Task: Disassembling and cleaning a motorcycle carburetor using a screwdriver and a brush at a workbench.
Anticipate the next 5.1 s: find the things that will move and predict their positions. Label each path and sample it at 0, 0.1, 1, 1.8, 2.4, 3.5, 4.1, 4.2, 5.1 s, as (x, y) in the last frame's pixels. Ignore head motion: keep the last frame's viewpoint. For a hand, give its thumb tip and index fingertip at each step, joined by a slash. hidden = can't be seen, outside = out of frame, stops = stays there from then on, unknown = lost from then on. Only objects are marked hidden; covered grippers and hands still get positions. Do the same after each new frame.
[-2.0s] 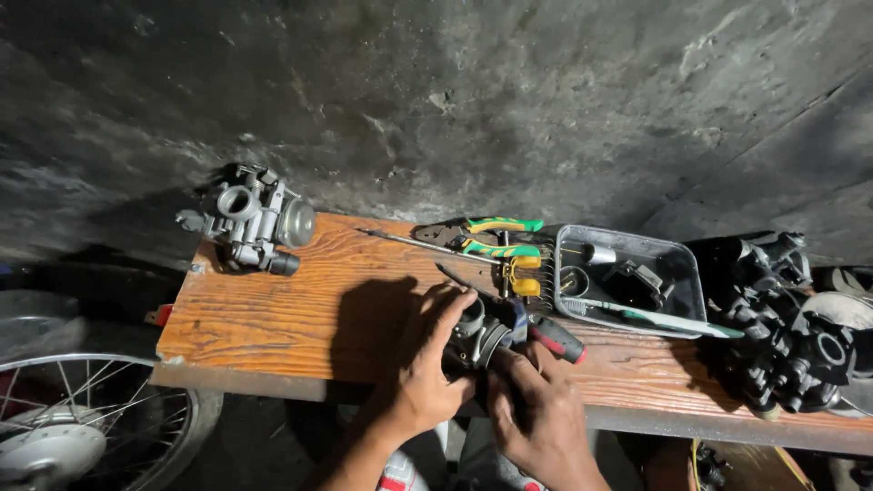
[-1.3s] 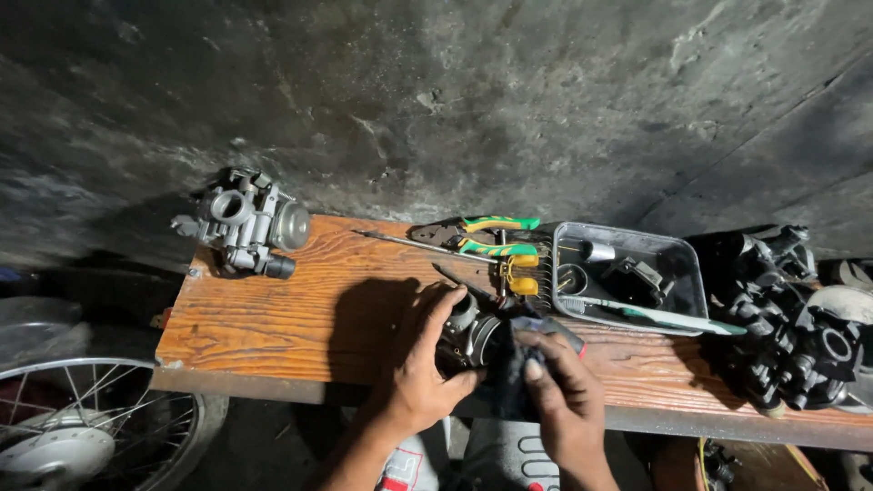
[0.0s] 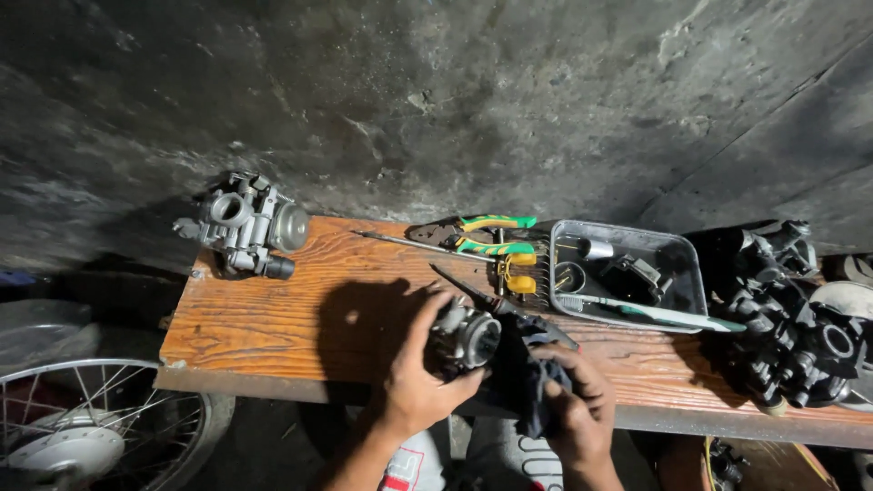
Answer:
small silver carburetor body: (464, 337) (456, 338) (443, 342) (433, 321) (432, 324) (433, 333) (452, 337) (457, 340) (464, 330)
dark blue rag: (524, 371) (522, 370) (496, 343) (472, 361) (486, 349) (495, 386) (504, 345) (505, 345) (513, 349)
left hand: (477, 373)/(447, 297) (481, 372)/(431, 295) (441, 382)/(430, 291) (441, 358)/(413, 281) (447, 354)/(406, 281) (441, 380)/(398, 284) (449, 367)/(449, 298) (447, 368)/(463, 307) (472, 366)/(444, 312)
right hand: (552, 389)/(537, 360) (547, 389)/(534, 359) (497, 386)/(481, 346) (468, 404)/(468, 360) (479, 379)/(483, 347) (507, 362)/(493, 353) (538, 364)/(530, 344) (538, 368)/(530, 346) (546, 365)/(539, 346)

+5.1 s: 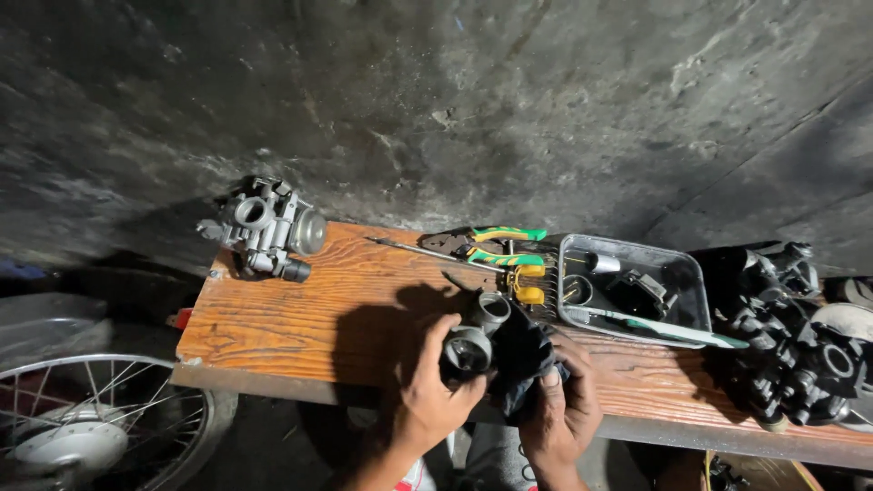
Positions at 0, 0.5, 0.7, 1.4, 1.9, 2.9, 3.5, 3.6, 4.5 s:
small silver carburetor body: (473, 337) (464, 359) (456, 354) (455, 360) (448, 362) (473, 357) (483, 372) (476, 358) (467, 356)
dark blue rag: (521, 357) (516, 357) (492, 375) (506, 387) (506, 392) (522, 388) (525, 380) stops
left hand: (480, 372)/(455, 319) (458, 386)/(458, 321) (448, 379)/(453, 315) (447, 377)/(452, 320) (447, 382)/(448, 323) (476, 334)/(480, 314) (479, 410)/(493, 333) (482, 371)/(483, 316) (469, 373)/(472, 315)
right hand: (554, 373)/(547, 355) (547, 380)/(537, 359) (515, 394)/(496, 361) (508, 380)/(518, 369) (494, 388)/(488, 373) (517, 384)/(521, 370) (516, 374)/(525, 360) (510, 374)/(517, 364) (518, 377)/(522, 368)

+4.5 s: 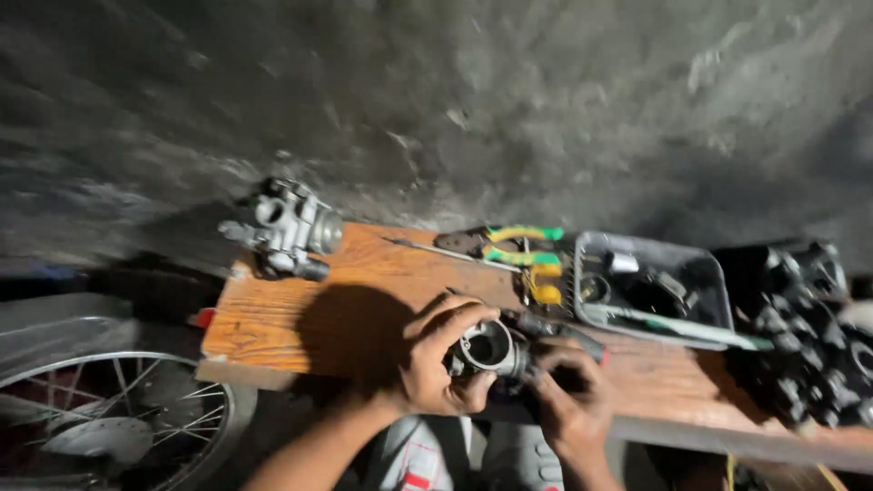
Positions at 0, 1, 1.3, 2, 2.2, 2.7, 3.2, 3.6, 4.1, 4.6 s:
small silver carburetor body: (488, 352) (484, 333) (468, 312) (469, 313) (463, 308) (461, 316) (475, 333) (497, 342) stops
dark blue rag: (537, 375) (517, 357) (514, 369) (501, 363) (503, 371) (514, 363) (545, 367) (575, 373) (574, 370) (626, 371)
left hand: (491, 369)/(493, 312) (500, 342)/(481, 294) (457, 308)/(450, 273) (467, 306)/(453, 279) (443, 301)/(437, 272) (460, 341)/(441, 273) (490, 363)/(475, 265) (517, 370)/(522, 277) (513, 372)/(516, 286) (489, 374)/(509, 288)
right hand: (537, 375)/(541, 366) (510, 378)/(503, 349) (543, 372)/(534, 357) (496, 373)/(494, 346) (504, 388)/(496, 365) (513, 382)/(525, 343) (562, 387)/(561, 368) (596, 388)/(591, 375) (583, 385)/(591, 368) (652, 397)/(654, 373)

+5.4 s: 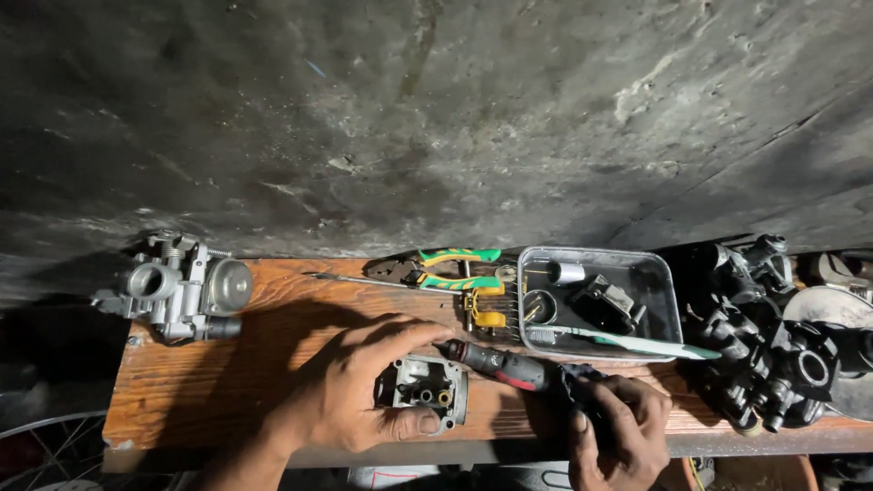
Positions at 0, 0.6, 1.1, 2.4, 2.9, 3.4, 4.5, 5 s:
dark blue rag: (578, 391) (587, 410) stops
green and white toothbrush: (628, 342) (621, 341) (618, 342) (616, 288) (615, 294) (622, 302) (611, 303) (611, 305)
left hand: (437, 424)/(453, 332) (531, 308)/(504, 320) (528, 313)/(538, 328) (554, 290)/(578, 266) (557, 302)/(575, 267) stops
right hand: (582, 411)/(589, 380) (624, 358)/(635, 345) (620, 349)/(630, 348) (637, 308)/(634, 275) (625, 298)/(632, 280) (627, 298)/(641, 299) (607, 300)/(636, 311) (609, 304)/(630, 293)

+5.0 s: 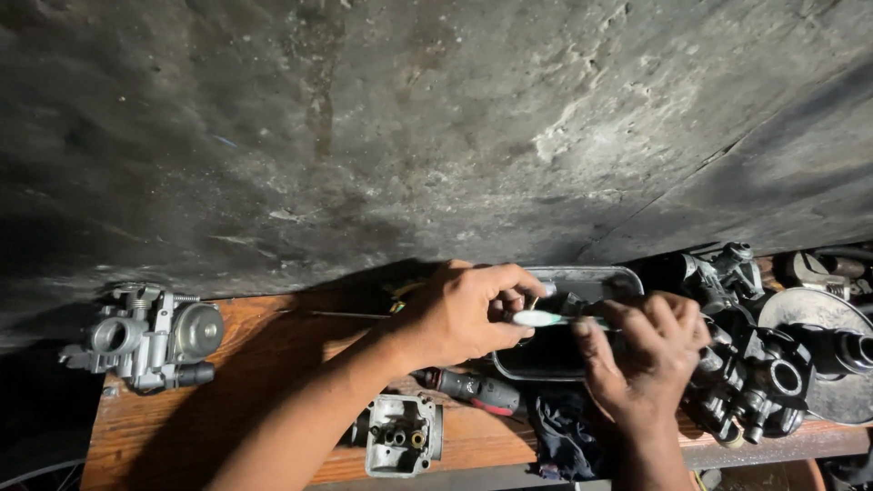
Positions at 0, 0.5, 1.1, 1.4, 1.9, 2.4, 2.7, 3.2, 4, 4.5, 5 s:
green and white toothbrush: (587, 322) (598, 312) (604, 313) (586, 324) (604, 308) (601, 311) (601, 316) (605, 308) (614, 319) (597, 311) (578, 338)
small brass carburetor jet: (532, 303) (524, 311) (525, 311) (523, 311) (531, 306) (530, 309) (528, 309) (533, 303) (537, 299) (521, 297) (500, 324)
left hand: (525, 334)/(543, 296) (525, 332)/(534, 298) (528, 338)/(532, 303) (527, 345)/(538, 309) (526, 323)/(538, 290) (527, 320)/(538, 281) (523, 318)/(536, 280) (526, 316)/(537, 283) (526, 303)/(532, 294) (517, 295)/(521, 294) (503, 340)/(510, 320)
right hand: (579, 326)/(600, 312) (592, 308)/(612, 301) (600, 307)/(621, 301) (573, 324)/(595, 312) (606, 304)/(623, 299) (599, 309)/(619, 298) (599, 317)/(617, 304) (604, 305)/(625, 293) (620, 316)/(631, 308) (593, 312)/(620, 297) (552, 334)/(597, 344)

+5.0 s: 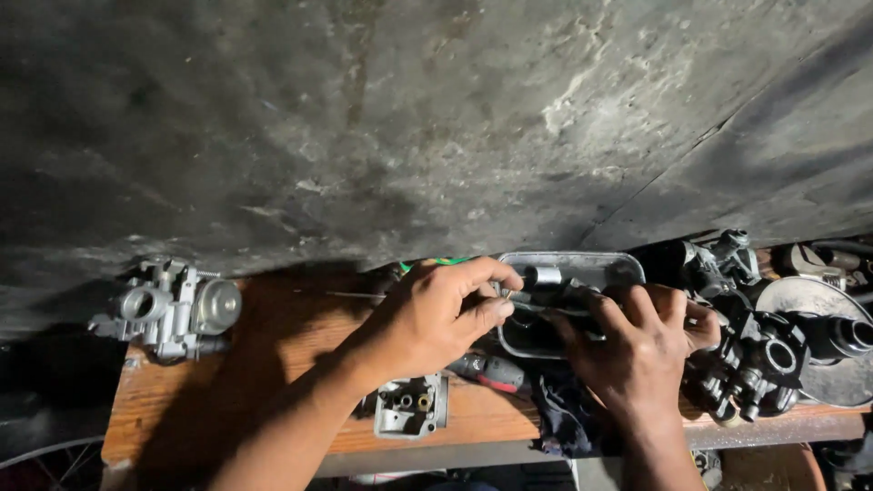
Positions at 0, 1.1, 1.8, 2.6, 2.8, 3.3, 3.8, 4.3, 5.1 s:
dark blue rag: (565, 415) (569, 401) (544, 397) (558, 395) (562, 394) (554, 399) (562, 395) (567, 416) (569, 417)
green and white toothbrush: (580, 314) (591, 329) stops
small brass carburetor jet: (506, 293) (551, 427) hidden hidden hidden hidden hidden hidden hidden
left hand: (508, 308)/(516, 290) (540, 441)/(561, 405) (545, 445)/(554, 414) (544, 442)/(549, 419) (538, 437)/(542, 415) (541, 430)/(540, 403) (556, 422)/(555, 397) (568, 453)/(566, 427) (567, 438)/(566, 422)
right hand: (555, 310)/(598, 319) (573, 437)/(589, 415) (556, 450)/(563, 427) (565, 436)/(569, 431) (569, 440)/(575, 431) (584, 433)/(564, 419) (571, 433)/(577, 424) (606, 473)/(588, 446) (584, 433)/(583, 418)

